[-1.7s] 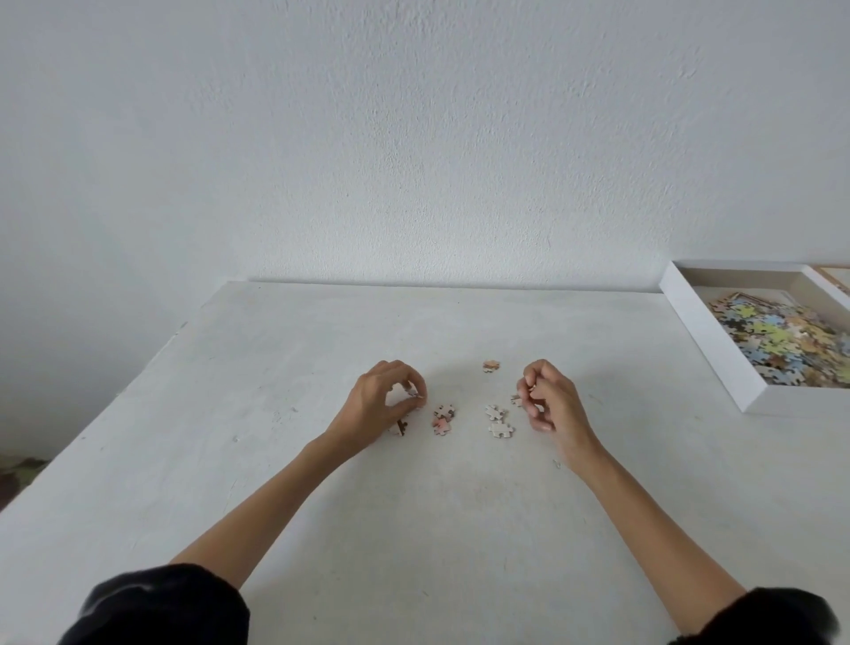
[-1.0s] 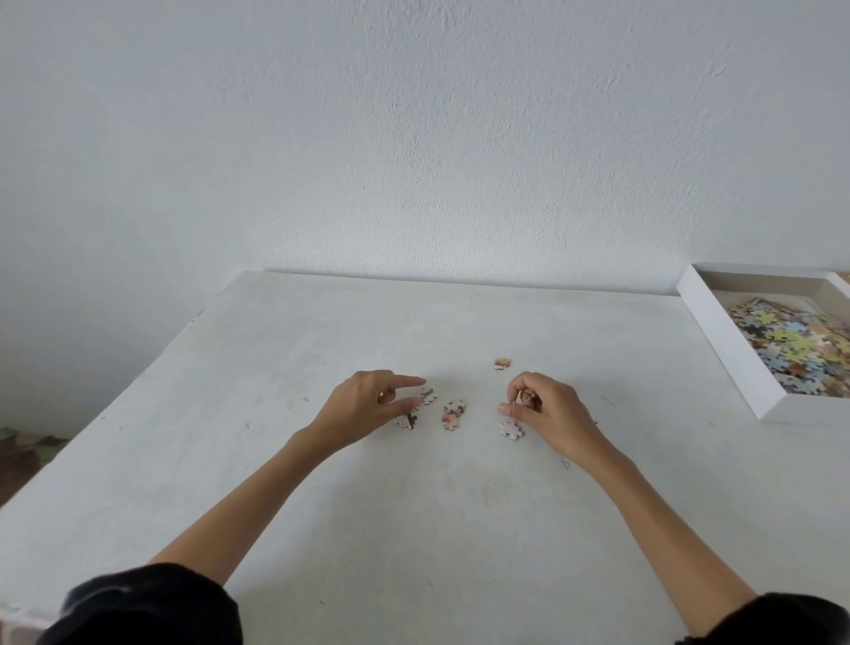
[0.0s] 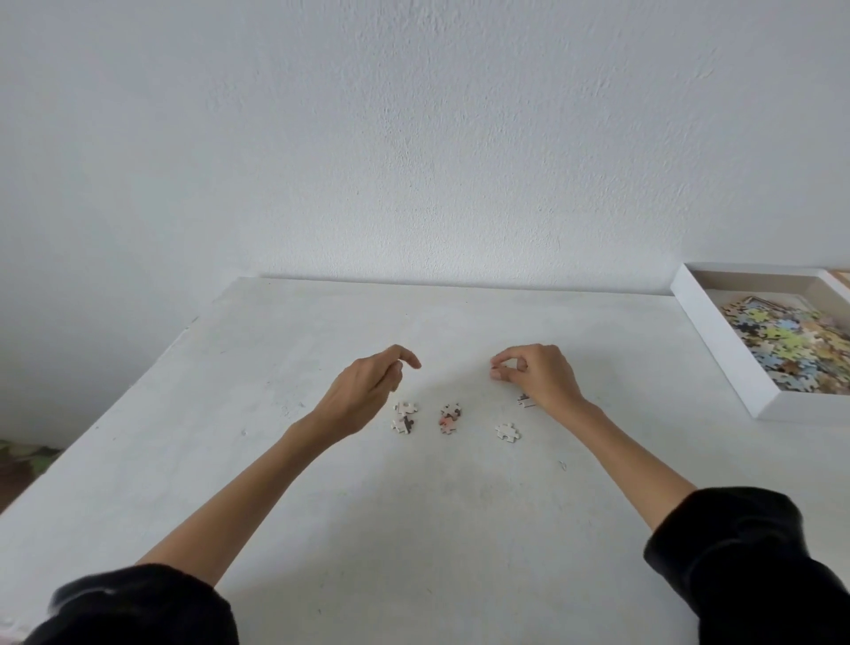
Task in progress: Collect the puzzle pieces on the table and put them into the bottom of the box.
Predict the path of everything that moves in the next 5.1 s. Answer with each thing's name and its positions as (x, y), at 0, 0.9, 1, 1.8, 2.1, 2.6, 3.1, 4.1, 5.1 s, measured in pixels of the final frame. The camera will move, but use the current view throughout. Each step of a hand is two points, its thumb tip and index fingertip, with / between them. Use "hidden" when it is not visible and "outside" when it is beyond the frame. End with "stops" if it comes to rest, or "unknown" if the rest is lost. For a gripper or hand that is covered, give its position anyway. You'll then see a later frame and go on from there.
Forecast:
white puzzle piece: (507, 432) (507, 432) (507, 432) (507, 432) (507, 432) (507, 432) (520, 415) hidden hidden
white puzzle piece with dark spots: (452, 411) (452, 411) (452, 411) (452, 411) (452, 411) (452, 411) (452, 411) (451, 406) (482, 385)
left hand: (393, 359)/(414, 366) (405, 412)/(410, 404) (405, 414)/(403, 403) (373, 382)/(388, 398) (407, 433)/(416, 407) (413, 431)/(411, 420) (392, 411)/(414, 415) (455, 418)/(435, 385) (410, 398)/(428, 392)
right hand: (489, 371)/(493, 363) (530, 359)/(551, 382) (527, 364)/(543, 387) (524, 389)/(537, 394) (547, 366)/(528, 356) (504, 435)/(502, 399) (511, 420)/(524, 418) (460, 408)/(447, 386) (486, 381)/(489, 392)

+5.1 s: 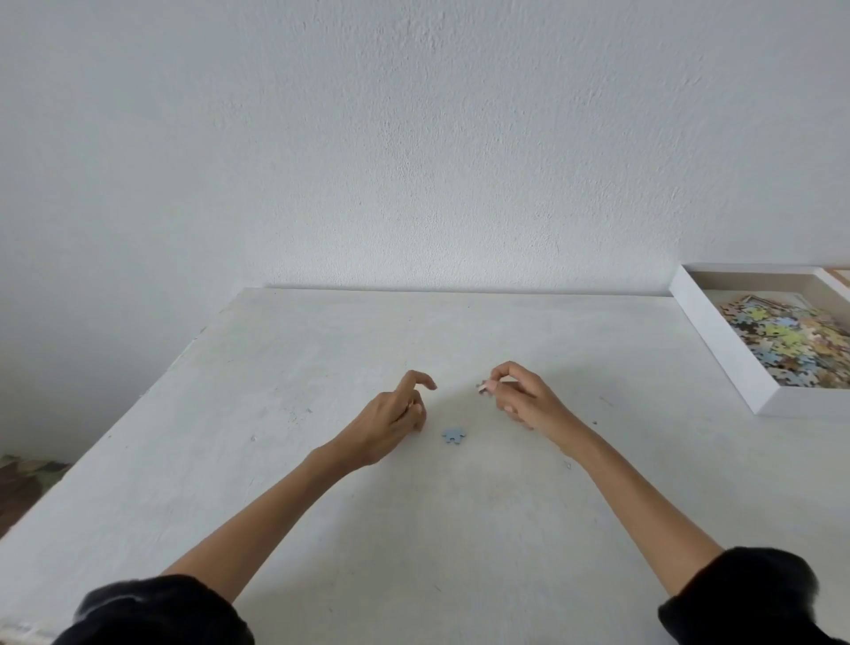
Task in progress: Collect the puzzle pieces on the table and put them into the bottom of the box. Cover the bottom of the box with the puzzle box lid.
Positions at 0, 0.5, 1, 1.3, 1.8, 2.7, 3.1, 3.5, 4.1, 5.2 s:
white puzzle box bottom: (785, 340) (785, 340) (785, 340) (785, 340) (785, 340) (786, 350) (781, 351) (780, 344) (570, 450) (510, 506)
light blue puzzle piece: (454, 436) (459, 430) (530, 405) (673, 378) hidden hidden hidden hidden hidden hidden
left hand: (414, 402)/(431, 396) (466, 436)/(459, 428) (526, 384)/(541, 401) (686, 346)/(678, 378) (846, 310)/(829, 334) (762, 336)/(734, 314) (742, 324)/(732, 316) (730, 308)/(728, 301) (511, 403)/(523, 389) (474, 432)/(476, 394)
right hand: (488, 384)/(491, 394) (524, 397)/(528, 389) (565, 387)/(590, 426) (713, 347)/(733, 388) outside (841, 342)/(833, 325) (839, 340)/(821, 325) outside/(839, 298) (637, 429)/(624, 397) (494, 460)/(514, 393)

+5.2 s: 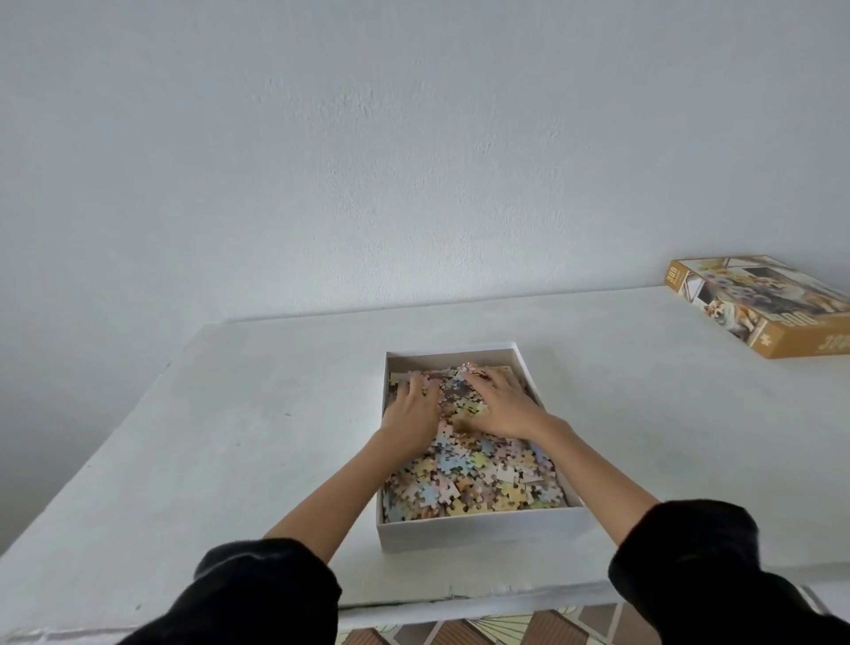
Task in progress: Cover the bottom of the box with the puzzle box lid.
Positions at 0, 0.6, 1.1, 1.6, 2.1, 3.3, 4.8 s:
left hand: (433, 404)/(431, 376) (472, 497)/(455, 422) (448, 402)/(444, 374) (445, 406)/(434, 374) (443, 402)/(456, 380) (439, 397)/(445, 376) (768, 292)/(737, 285)
right hand: (452, 421)/(461, 371) (497, 501)/(472, 436) (482, 418)/(478, 397) (513, 468)/(477, 423) (483, 449)/(465, 428) (488, 387)/(474, 364) (838, 302)/(832, 287)

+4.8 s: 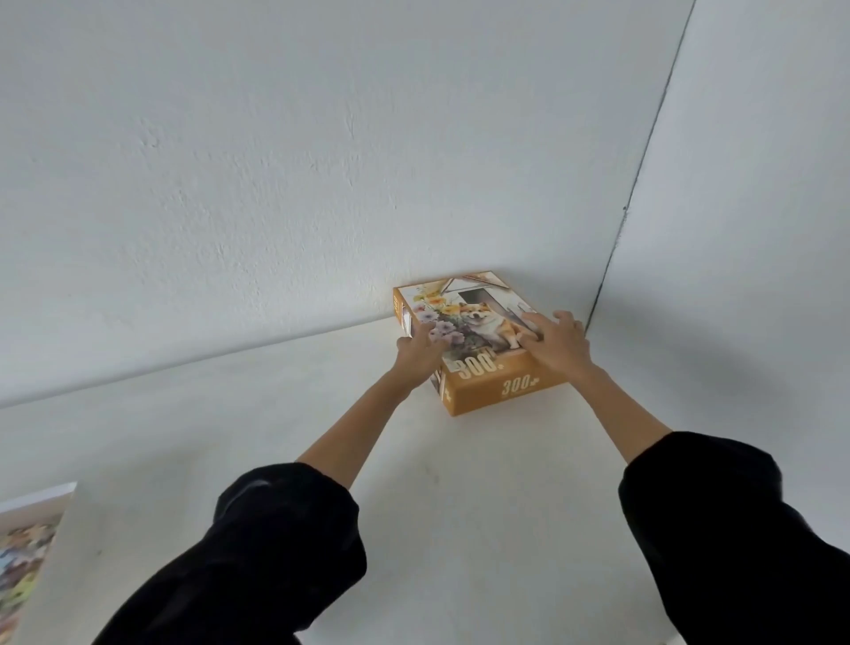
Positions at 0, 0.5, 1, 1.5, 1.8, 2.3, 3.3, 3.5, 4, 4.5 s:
orange puzzle box lid with dog picture: (478, 332) (447, 333) outside hidden hidden outside outside outside outside outside
left hand: (449, 335)/(433, 323) (418, 341)/(406, 318) (46, 389)/(50, 348) outside outside outside outside outside outside outside
right hand: (523, 333)/(524, 314) (492, 325)/(496, 313) (191, 373)/(227, 328) outside outside outside outside/(1, 512) (5, 498)/(34, 459) (33, 453)/(57, 419) (18, 466)/(44, 432)

